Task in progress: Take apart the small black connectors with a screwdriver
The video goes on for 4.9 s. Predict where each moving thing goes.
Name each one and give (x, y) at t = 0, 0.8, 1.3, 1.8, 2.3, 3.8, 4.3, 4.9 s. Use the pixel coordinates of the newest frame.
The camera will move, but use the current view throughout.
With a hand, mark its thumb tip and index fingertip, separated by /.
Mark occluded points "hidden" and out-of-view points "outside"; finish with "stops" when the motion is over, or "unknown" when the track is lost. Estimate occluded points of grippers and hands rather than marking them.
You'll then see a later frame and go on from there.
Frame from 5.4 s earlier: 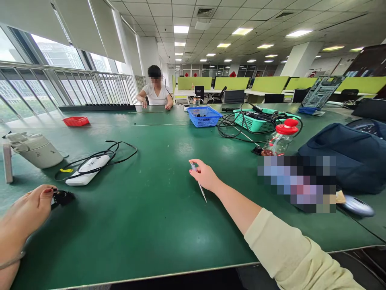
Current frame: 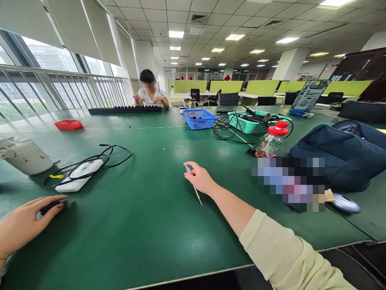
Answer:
small screwdriver with clear handle: (194, 185) (196, 169) (194, 166) (194, 161) (191, 162) (191, 163) (190, 171) (191, 169)
right hand: (185, 173)/(183, 167) (196, 157)/(200, 159) (195, 161)/(198, 159) (194, 155)/(198, 157) (192, 160)/(196, 158) (188, 162)/(193, 162) (185, 170)/(188, 174) (187, 168)/(189, 170)

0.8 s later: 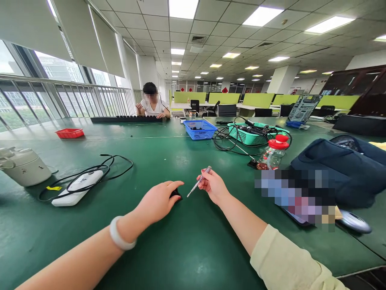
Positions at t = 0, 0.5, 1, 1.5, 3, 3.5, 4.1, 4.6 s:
small screwdriver with clear handle: (199, 182) (197, 178) (197, 174) (194, 175) (194, 176) (193, 184) (195, 183) (197, 180)
right hand: (200, 170)/(203, 172) (198, 174)/(201, 172) (198, 168)/(201, 169) (195, 173)/(199, 171) (192, 175)/(197, 175) (189, 184)/(192, 187) (190, 182)/(193, 183) (194, 176)/(205, 165)

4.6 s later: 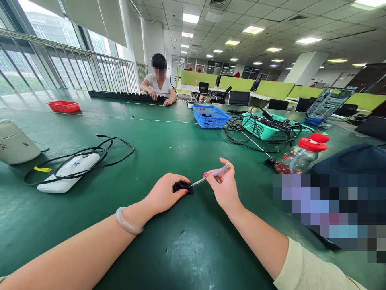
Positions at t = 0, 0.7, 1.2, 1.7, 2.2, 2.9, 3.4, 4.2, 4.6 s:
small screwdriver with clear handle: (209, 176) (209, 180) (205, 192) (200, 205) (198, 197) (199, 193) hidden hidden (205, 183)
right hand: (206, 172)/(218, 160) (211, 182)/(217, 165) (199, 202)/(185, 204) (199, 202)/(184, 205) (202, 200)/(188, 205) (206, 193)/(197, 191) (209, 202)/(189, 200) (203, 202)/(193, 204) (216, 186)/(208, 176)

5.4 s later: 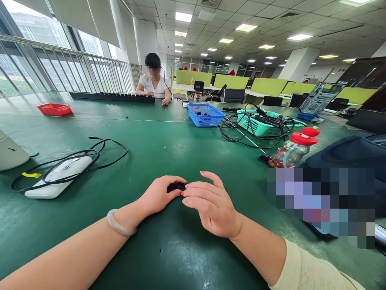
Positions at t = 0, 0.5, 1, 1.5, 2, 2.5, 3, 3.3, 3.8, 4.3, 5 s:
small screwdriver with clear handle: hidden hidden (195, 196) (196, 186) (199, 178) (204, 175) (207, 173) (207, 173) (207, 174) (204, 174) (203, 177)
left hand: (182, 191)/(186, 185) (181, 191)/(186, 185) (182, 190)/(186, 185) (182, 191)/(186, 185) (182, 192)/(185, 177) (182, 189)/(184, 183) (180, 182)/(181, 175) (179, 182)/(180, 176) (180, 182)/(180, 177) (180, 181)/(180, 177) (180, 182)/(182, 181)
right hand: (196, 200)/(184, 204) (199, 195)/(184, 195) (197, 192)/(189, 195) (202, 188)/(192, 185) (203, 179)/(202, 174) (213, 171)/(214, 169) (217, 169)/(219, 167) (217, 168)/(218, 167) (217, 168)/(218, 166) (214, 169)/(216, 167) (209, 171)/(212, 172)

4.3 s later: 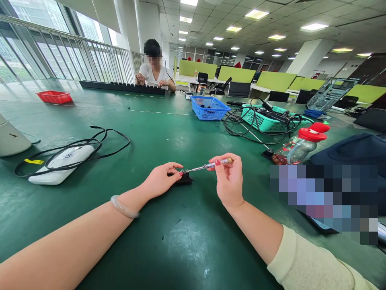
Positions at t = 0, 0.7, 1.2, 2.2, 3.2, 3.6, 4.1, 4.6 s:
small screwdriver with clear handle: (208, 166) (207, 169) (207, 171) (206, 181) (202, 182) (207, 179) (209, 179) (211, 181)
left hand: (182, 173)/(183, 169) (183, 174)/(184, 173) (183, 174)/(185, 173) (184, 175)/(185, 172) (185, 176)/(187, 172) stops
right hand: (218, 162)/(221, 160) (213, 163)/(216, 164) (210, 164)/(212, 172) (198, 178)/(202, 188) (194, 181)/(198, 190) (202, 177)/(203, 188) (200, 178)/(203, 187) (206, 171)/(208, 185)

